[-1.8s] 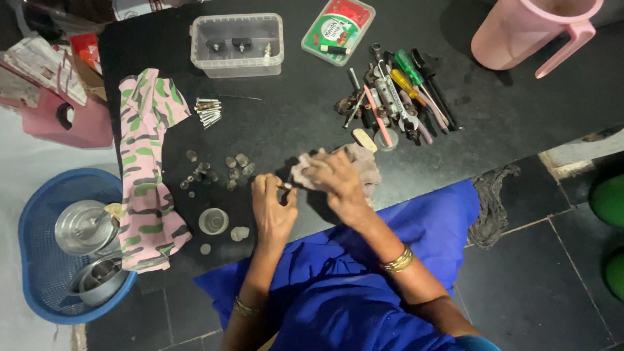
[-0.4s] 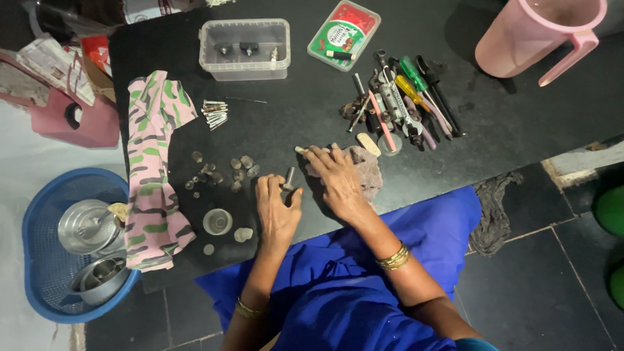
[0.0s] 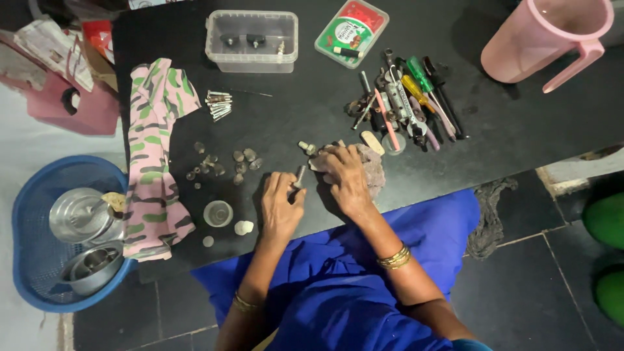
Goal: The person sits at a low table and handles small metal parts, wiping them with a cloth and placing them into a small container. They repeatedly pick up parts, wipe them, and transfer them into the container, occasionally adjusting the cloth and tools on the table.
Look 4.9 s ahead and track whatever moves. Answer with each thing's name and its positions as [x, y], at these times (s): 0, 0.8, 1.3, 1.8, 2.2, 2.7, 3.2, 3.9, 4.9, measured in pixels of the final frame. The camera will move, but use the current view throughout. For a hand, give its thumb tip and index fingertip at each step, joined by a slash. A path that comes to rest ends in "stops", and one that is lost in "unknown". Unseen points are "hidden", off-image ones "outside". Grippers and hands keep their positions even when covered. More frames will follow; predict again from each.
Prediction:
long steel bolt: [300, 175] [297, 153] [304, 162] [310, 170] [307, 172] [303, 174] [300, 172] [295, 169] hidden
left hand: [304, 191]/[296, 180] [296, 164]/[295, 156] [306, 187]/[299, 165] [308, 181]/[303, 168] [307, 181]/[302, 169] [304, 178]/[299, 171] [304, 177]/[297, 174] [297, 175]/[289, 166] [305, 185]/[294, 170]
right hand: [332, 182]/[321, 156] [334, 176]/[334, 155] [320, 192]/[305, 175] [336, 181]/[328, 157] [319, 182]/[306, 167] [330, 183]/[312, 161] [318, 185]/[304, 162] [328, 179]/[313, 159] [319, 183]/[305, 162]

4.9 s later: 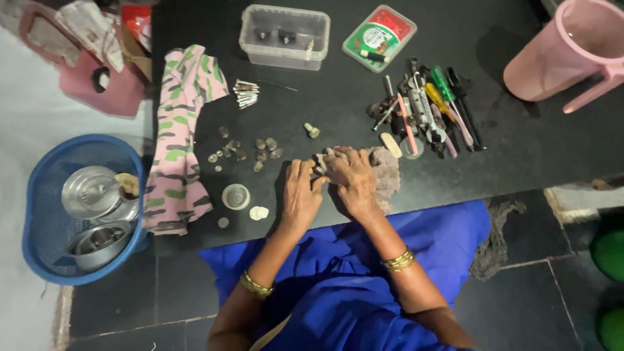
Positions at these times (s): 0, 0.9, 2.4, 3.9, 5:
pink camouflage cloth: [179, 141] [182, 130] [177, 138] [91, 51] [179, 87]
left hand: [324, 179]/[315, 163] [171, 150]/[173, 132] [224, 189]/[226, 186] outside [227, 112]/[223, 96]

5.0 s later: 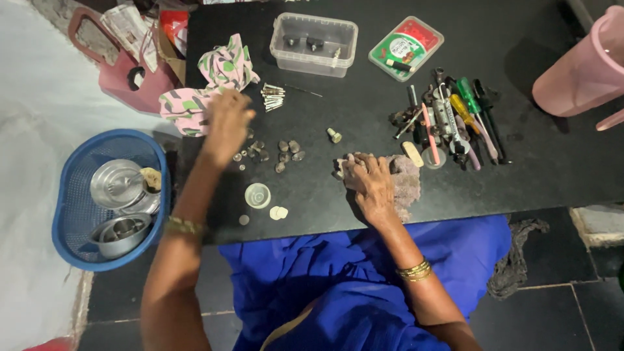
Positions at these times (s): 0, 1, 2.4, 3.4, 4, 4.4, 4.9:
small round container: [257, 195] [257, 195] [315, 187] [315, 189] stops
left hand: [251, 114]/[248, 99] [242, 149]/[248, 137] [321, 200]/[307, 174] [243, 233]/[241, 221] [253, 227]/[254, 213] [278, 223]/[276, 210] [267, 208]/[272, 197]
right hand: [361, 189]/[348, 163] [361, 192]/[348, 162] [354, 189]/[343, 167] [340, 203]/[330, 180] [340, 206]/[331, 181] [342, 206]/[331, 181] [327, 201]/[320, 186]

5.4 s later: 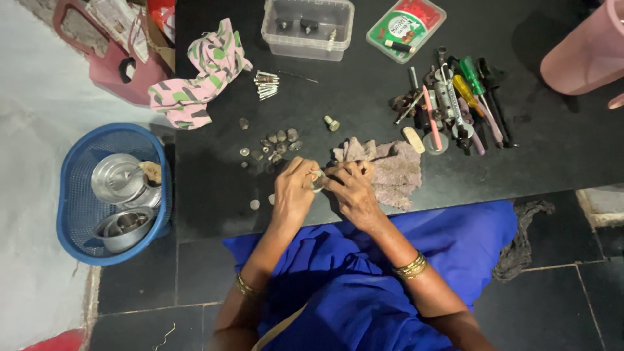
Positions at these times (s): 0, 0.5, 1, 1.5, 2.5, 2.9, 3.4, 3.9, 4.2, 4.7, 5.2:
small round container: [317, 180] [314, 179] [311, 178] [311, 179] [319, 221] [326, 229] [310, 215] [309, 206] stops
left hand: [311, 175]/[315, 170] [313, 175]/[313, 168] [292, 167]/[292, 167] [263, 204]/[259, 197] [318, 233]/[317, 200] [327, 239]/[325, 207] [308, 228]/[308, 196] [311, 214]/[306, 186] [314, 217]/[308, 187] [316, 216]/[308, 189] [315, 211]/[307, 190]
right hand: [337, 196]/[322, 180] [339, 196]/[324, 174] [341, 194]/[323, 175] [339, 195]/[322, 176] [334, 193]/[326, 184] [336, 194]/[324, 183] [330, 196]/[322, 190] [318, 211]/[310, 201] [312, 213]/[309, 199] [320, 198]/[322, 192] [315, 208]/[309, 198]

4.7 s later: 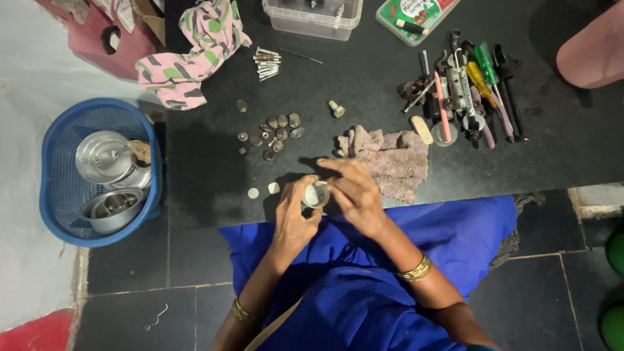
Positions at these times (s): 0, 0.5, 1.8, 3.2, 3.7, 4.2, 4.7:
small round container: [315, 194] [313, 196] [318, 187] [326, 184] [319, 183] stops
squarish silver coin: [274, 188] [274, 188] [274, 188] [274, 188] [274, 187] [274, 186] [299, 178]
left hand: [318, 204]/[312, 176] [318, 200]/[311, 178] [247, 203]/[247, 181] [317, 183]/[321, 180] [304, 176]/[311, 172] [268, 187]/[271, 181] [298, 180]/[291, 176]
right hand: [326, 187]/[327, 181] [318, 197]/[313, 186] [330, 176]/[325, 165] [337, 174]/[329, 168] stops

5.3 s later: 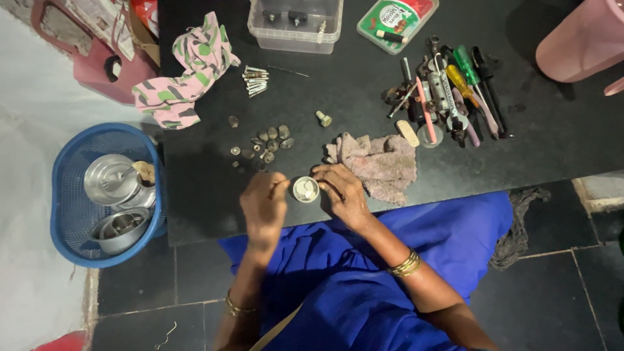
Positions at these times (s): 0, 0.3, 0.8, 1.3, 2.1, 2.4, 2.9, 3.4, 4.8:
tiny metal nut: [235, 164] [235, 164] [235, 164] [235, 164] [235, 164] [235, 164] hidden hidden [291, 194]
left hand: [283, 182]/[281, 183] [243, 180]/[241, 175] [253, 163]/[251, 156] [259, 153]/[253, 147] [301, 194]/[302, 184] [300, 192]/[301, 185] [244, 179]/[246, 172] [231, 172]/[234, 164] [300, 192]/[301, 189]

